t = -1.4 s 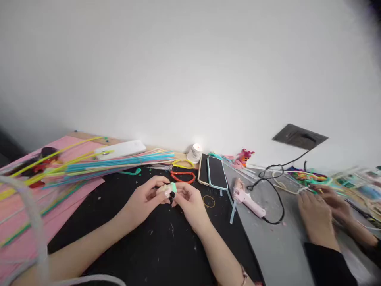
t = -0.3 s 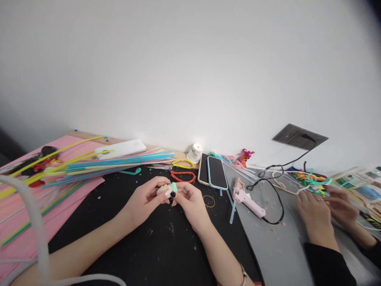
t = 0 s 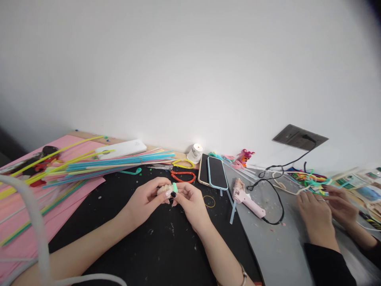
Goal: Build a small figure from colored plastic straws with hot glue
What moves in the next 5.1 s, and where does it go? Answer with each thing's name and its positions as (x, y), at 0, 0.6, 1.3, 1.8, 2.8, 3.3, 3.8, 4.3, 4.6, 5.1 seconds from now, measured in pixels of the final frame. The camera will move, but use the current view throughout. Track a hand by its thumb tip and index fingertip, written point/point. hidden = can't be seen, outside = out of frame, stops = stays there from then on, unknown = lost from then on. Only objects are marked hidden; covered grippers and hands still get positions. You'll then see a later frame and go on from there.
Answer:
cream and mint pipe-cleaner figure: (168, 191) (167, 192) (171, 186) (170, 176) (173, 189) stops
left hand: (170, 192)/(172, 188) (170, 201)/(173, 189) (172, 190)/(179, 184) (173, 177)/(171, 172) (174, 193)/(178, 188) (172, 194)/(180, 191) stops
right hand: (172, 194)/(172, 189) (171, 194)/(172, 190) (175, 187)/(177, 189) (196, 178)/(182, 181) (187, 183)/(183, 184) (179, 189)/(180, 188) stops

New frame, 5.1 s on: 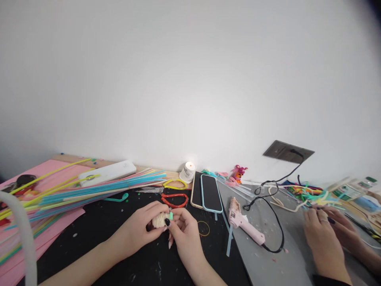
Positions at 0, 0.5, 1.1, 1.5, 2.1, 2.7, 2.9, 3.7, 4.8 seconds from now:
cream and mint pipe-cleaner figure: (162, 219) (162, 220) (162, 220) (162, 219) (162, 220) (171, 210) (168, 212) (168, 215) (148, 195)
left hand: (159, 225)/(170, 218) (160, 225)/(170, 219) (160, 224)/(170, 219) (160, 225)/(170, 219) (160, 224)/(171, 217) (163, 220)/(168, 205) (162, 219)/(168, 202) (163, 223)/(169, 201) (146, 202)/(154, 189)
right hand: (166, 218)/(169, 217) (167, 217)/(169, 217) (166, 218)/(168, 218) (166, 218)/(168, 217) (166, 218)/(168, 216) (176, 210)/(174, 200) (174, 212)/(173, 202) (168, 218)/(169, 208) (182, 205)/(175, 207)

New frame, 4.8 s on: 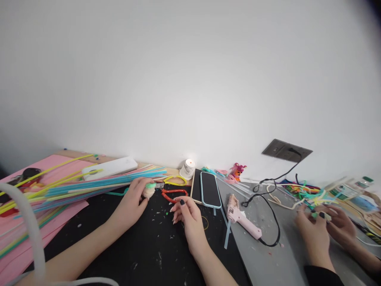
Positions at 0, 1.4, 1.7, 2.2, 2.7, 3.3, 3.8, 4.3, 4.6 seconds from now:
cream pipe cleaner: hidden hidden hidden hidden (108, 211) (123, 174) (121, 159) (125, 165) (145, 180)
bundle of colored pipe cleaners: (98, 185) (98, 185) (92, 187) stops
left hand: (147, 196)/(155, 184) (151, 192)/(152, 179) (124, 184)/(131, 178) (125, 182)/(127, 188) (130, 184)/(132, 182) (135, 174)/(136, 180) (128, 171)/(128, 175) (123, 171)/(122, 166) (130, 178)/(142, 172)
right hand: (182, 200)/(175, 201) (177, 203)/(175, 204) (178, 200)/(178, 206) (180, 198)/(180, 205) (182, 198)/(183, 206) (182, 200)/(182, 207) (177, 201)/(178, 207) (179, 201)/(179, 208) (164, 210)/(164, 197)

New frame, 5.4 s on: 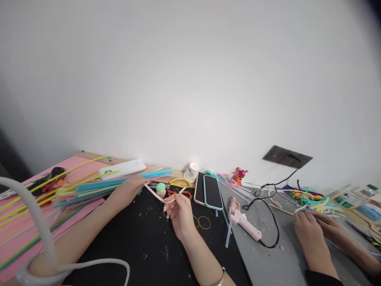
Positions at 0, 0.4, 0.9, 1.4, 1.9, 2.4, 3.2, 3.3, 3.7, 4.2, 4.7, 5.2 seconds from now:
cream pipe cleaner: (156, 195) (161, 208) (164, 246) (162, 202) (159, 208) stops
pale yellow-green pipe cleaner: hidden hidden hidden hidden hidden hidden hidden hidden hidden hidden (160, 181) (167, 173)
left hand: (146, 182)/(152, 184) (147, 182)/(152, 185) (147, 181)/(149, 184) (146, 180)/(150, 179) (141, 178)/(145, 173) (137, 181)/(141, 179) (144, 177)/(147, 177) (146, 178)/(149, 177) (146, 178)/(151, 177) (146, 179)/(151, 179) (143, 178)/(145, 182) (143, 178)/(145, 181)
right hand: (176, 191)/(168, 202) (266, 194)/(266, 222) (181, 197)/(187, 217) (188, 184)/(182, 192) (184, 193)/(184, 182) (180, 196)/(177, 186) (177, 198)/(171, 192) (178, 196)/(172, 189) (171, 174)/(165, 172) (169, 170)/(166, 173) (165, 179)/(162, 168) (160, 171)/(156, 177)

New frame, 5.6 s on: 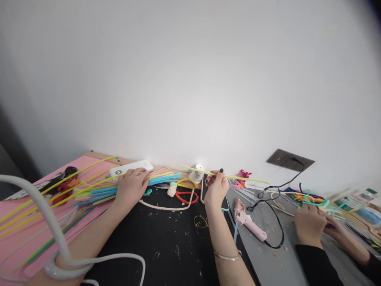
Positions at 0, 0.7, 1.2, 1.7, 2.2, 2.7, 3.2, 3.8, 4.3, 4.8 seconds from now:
cream and mint pipe-cleaner figure: (172, 189) (172, 190) (173, 190) (172, 189) (171, 188) (173, 191) (173, 191) (173, 193) (175, 195) (177, 199)
pale yellow-green pipe cleaner: (224, 176) (213, 202) (219, 209) (214, 191) (212, 191) (215, 198) (216, 199) (216, 200) (217, 199) (215, 195)
left hand: (149, 177)/(150, 175) (172, 194)/(176, 186) (176, 192)/(175, 185) (176, 191)/(175, 182) (172, 184)/(173, 182) (174, 187)/(176, 184) (172, 183)/(176, 183) (175, 187)/(178, 186) (176, 188)/(178, 188) (177, 191)/(181, 190)
right hand: (219, 170)/(210, 175) (197, 191)/(192, 185) (196, 192)/(192, 192) (204, 188)/(201, 188) (204, 188)/(201, 188) (195, 191)/(198, 196) (193, 192)/(196, 197) (194, 191)/(197, 196) (194, 191)/(196, 195) (190, 194)/(193, 197)

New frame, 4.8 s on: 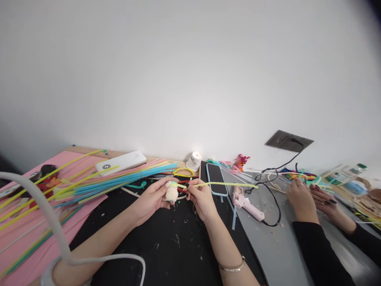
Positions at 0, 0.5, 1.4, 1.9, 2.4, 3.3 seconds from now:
cream and mint pipe-cleaner figure: (172, 191) (174, 191) (161, 176) (159, 172) (162, 174) (164, 175)
pale yellow-green pipe cleaner: (213, 184) (211, 183) (212, 179) (178, 193) (176, 195) (176, 195)
pink hot glue gun: (244, 203) (244, 203) (244, 203) (244, 203) (240, 186) (244, 196)
left hand: (172, 183)/(177, 180) (171, 183)/(176, 180) (165, 176)/(161, 165) (163, 173)/(160, 167) (165, 176)/(163, 169) (167, 176)/(163, 169)
right hand: (187, 184)/(191, 186) (191, 181)/(193, 182) (200, 178)/(199, 183) (177, 193)/(181, 204) (235, 189)/(235, 181) (248, 201)/(248, 194)

